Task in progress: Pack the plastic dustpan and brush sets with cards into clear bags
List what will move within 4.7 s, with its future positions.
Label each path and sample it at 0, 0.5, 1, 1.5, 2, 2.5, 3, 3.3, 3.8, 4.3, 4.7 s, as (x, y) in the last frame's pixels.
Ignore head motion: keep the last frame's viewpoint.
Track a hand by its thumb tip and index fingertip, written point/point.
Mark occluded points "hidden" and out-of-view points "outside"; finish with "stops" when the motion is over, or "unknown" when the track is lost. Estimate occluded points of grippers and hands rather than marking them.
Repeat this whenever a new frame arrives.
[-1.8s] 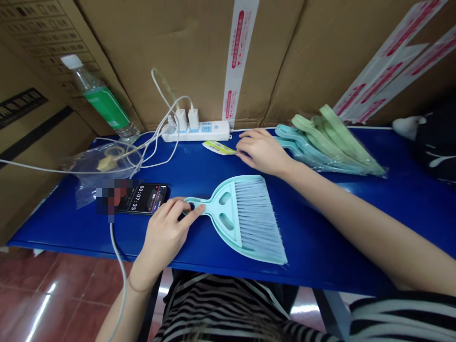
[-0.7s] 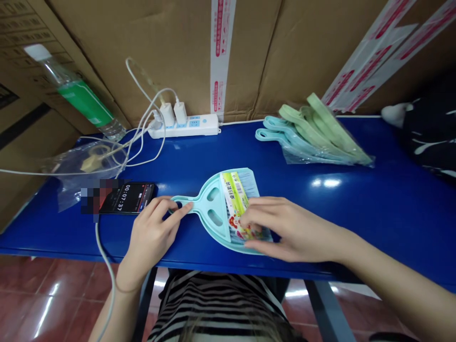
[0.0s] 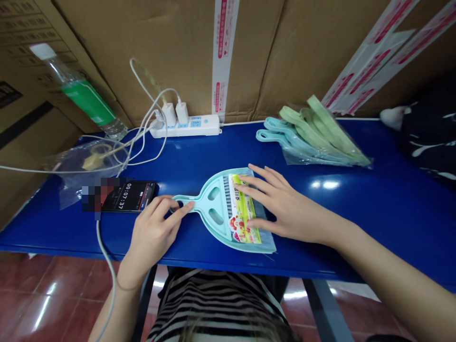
light blue dustpan and brush set: (227, 209) (227, 209) (227, 209) (227, 209) (227, 209) (227, 209) (227, 209) (227, 209) (227, 209) (231, 212) (240, 203)
colorful printed label card: (244, 209) (244, 208) (244, 208) (244, 207) (245, 209) (245, 210) (245, 210) (245, 210) (245, 210) (247, 215) (257, 207)
clear plastic bag: (87, 170) (87, 170) (87, 170) (87, 170) (87, 170) (87, 170) (81, 167) (83, 168) (86, 168) (137, 188) (154, 192)
left hand: (179, 209)/(192, 204) (179, 209)/(192, 203) (178, 209)/(192, 203) (177, 209)/(192, 203) (178, 209)/(192, 203) (158, 204)/(167, 189) (119, 180)/(124, 177) (122, 179)/(126, 175) (125, 181)/(127, 171) (157, 221)/(170, 223) (171, 234)/(175, 245)
right hand: (243, 221)/(230, 186) (241, 218)/(231, 186) (242, 221)/(232, 185) (246, 220)/(233, 183) (247, 203)/(239, 178) (249, 195)/(238, 171) (249, 195)/(236, 170) (248, 196)/(236, 171) (250, 188)/(238, 168) (257, 172)/(244, 178) (264, 164)/(256, 170)

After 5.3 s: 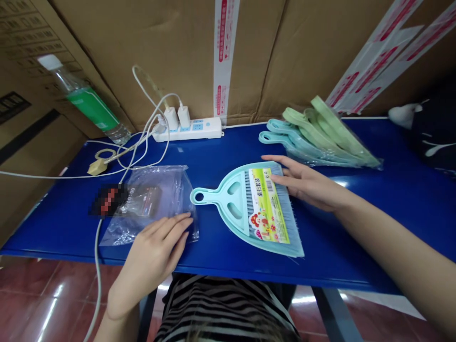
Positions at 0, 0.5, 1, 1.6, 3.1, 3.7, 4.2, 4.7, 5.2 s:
light blue dustpan and brush set: (248, 204) (256, 199) (257, 202) (257, 202) (239, 210) (235, 207) (232, 210) (228, 212) (225, 212)
colorful printed label card: (266, 205) (275, 198) (280, 201) (278, 201) (257, 210) (251, 208) (249, 211) (245, 213) (240, 211)
clear plastic bag: (152, 204) (160, 198) (178, 194) (179, 198) (193, 196) (207, 195) (215, 208) (219, 213) (219, 214)
left hand: (185, 233)/(195, 222) (189, 233)/(204, 222) (199, 235)/(214, 226) (194, 222)/(194, 216) (213, 235)/(221, 214) (174, 210)/(171, 185) (178, 216)/(179, 193) (174, 214)/(173, 190) (170, 213)/(181, 195)
right hand: (265, 175)/(255, 159) (271, 178)/(260, 151) (276, 180)/(264, 150) (273, 181)/(262, 156) (263, 188)/(253, 160) (259, 186)/(249, 162) (256, 190)/(247, 163) (252, 192)/(242, 163) (252, 186)/(244, 166)

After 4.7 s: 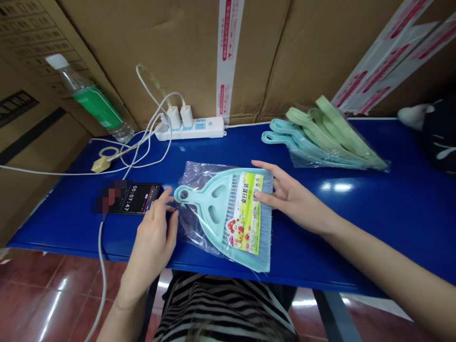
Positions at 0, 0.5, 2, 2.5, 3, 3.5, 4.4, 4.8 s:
light blue dustpan and brush set: (229, 212) (226, 211) (223, 208) (219, 208) (216, 209) (211, 207) (203, 207) (201, 207)
colorful printed label card: (246, 213) (242, 211) (244, 211) (238, 210) (235, 211) (229, 209) (220, 208) (218, 208)
left hand: (175, 212)/(174, 189) (171, 212)/(182, 194) (173, 214)/(182, 193) (165, 214)/(176, 193) (164, 215)/(177, 194) (156, 214)/(172, 192) (152, 211)/(165, 191) (150, 210)/(163, 190)
right hand: (253, 192)/(244, 162) (254, 186)/(246, 166) (248, 199)/(233, 183) (252, 192)/(241, 181) (244, 200)/(233, 183) (252, 200)/(243, 189) (255, 190)/(246, 176) (256, 190)/(242, 175)

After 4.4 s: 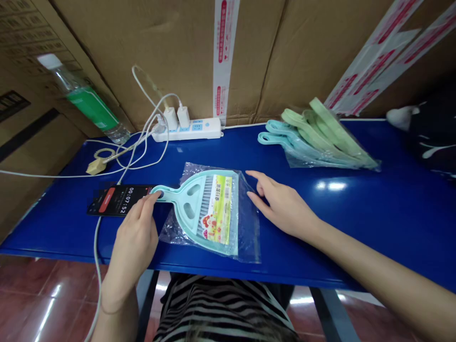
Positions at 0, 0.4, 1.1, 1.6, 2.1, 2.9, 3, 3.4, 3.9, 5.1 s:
light blue dustpan and brush set: (200, 208) (199, 208) (202, 207) (213, 197) (217, 192) (221, 188) (223, 187) (224, 188) stops
colorful printed label card: (217, 209) (216, 209) (221, 211) (224, 209) (224, 202) (224, 200) (225, 200) (227, 201) stops
clear plastic bag: (215, 213) (216, 213) (217, 215) (220, 212) (223, 206) stops
left hand: (149, 213)/(163, 192) (147, 212)/(160, 191) (203, 251)/(215, 240) (199, 244)/(210, 244) (187, 225)/(197, 225) (190, 220)/(199, 210) (189, 220)/(200, 213) (189, 223)/(197, 223) (189, 224)/(194, 228) (189, 230)/(194, 235)
right hand: (252, 190)/(243, 176) (253, 190)/(239, 176) (256, 189)/(241, 178) (263, 193)/(251, 177) (268, 198)/(252, 181) (271, 214)/(260, 215) (272, 215)/(261, 217) (273, 219)/(265, 221) (272, 215)/(271, 227) (254, 226)/(264, 235)

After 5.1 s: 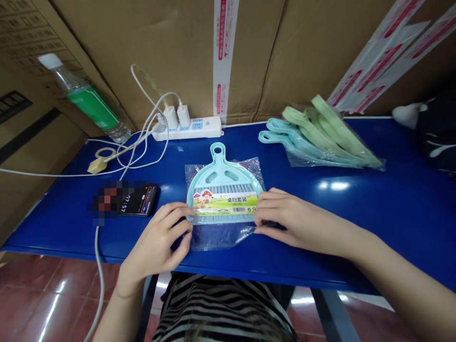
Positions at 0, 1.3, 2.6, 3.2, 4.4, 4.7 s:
clear plastic bag: (225, 204) (226, 194) (224, 198) stops
left hand: (188, 230)/(193, 235) (191, 216)/(196, 218) (189, 211)/(193, 213) (189, 213)/(194, 215) (200, 217)/(220, 210) (193, 216)/(213, 211)
right hand: (253, 226)/(263, 235) (255, 209)/(253, 211) (252, 210)/(243, 212) (252, 212)/(229, 215) (250, 214)/(228, 212) (252, 215)/(235, 216)

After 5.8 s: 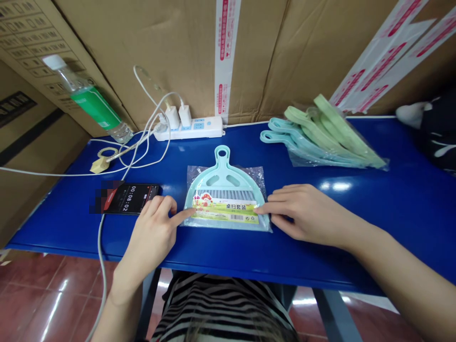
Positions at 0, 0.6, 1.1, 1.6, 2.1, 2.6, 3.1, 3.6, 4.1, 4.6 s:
left hand: (172, 213)/(194, 209) (176, 214)/(193, 210) (178, 214)/(194, 209) (177, 216)/(193, 210) (179, 219)/(197, 212) (204, 228)/(224, 217) (193, 221)/(210, 215) (185, 218)/(201, 213) (182, 217)/(197, 216) (184, 221)/(200, 217)
right hand: (269, 209)/(258, 219) (269, 207)/(264, 221) (268, 205)/(266, 219) (261, 209)/(250, 217) (247, 224)/(234, 217) (241, 225)/(231, 214) (252, 216)/(247, 220) (259, 212)/(262, 223) (258, 211)/(263, 221) (256, 211)/(254, 217)

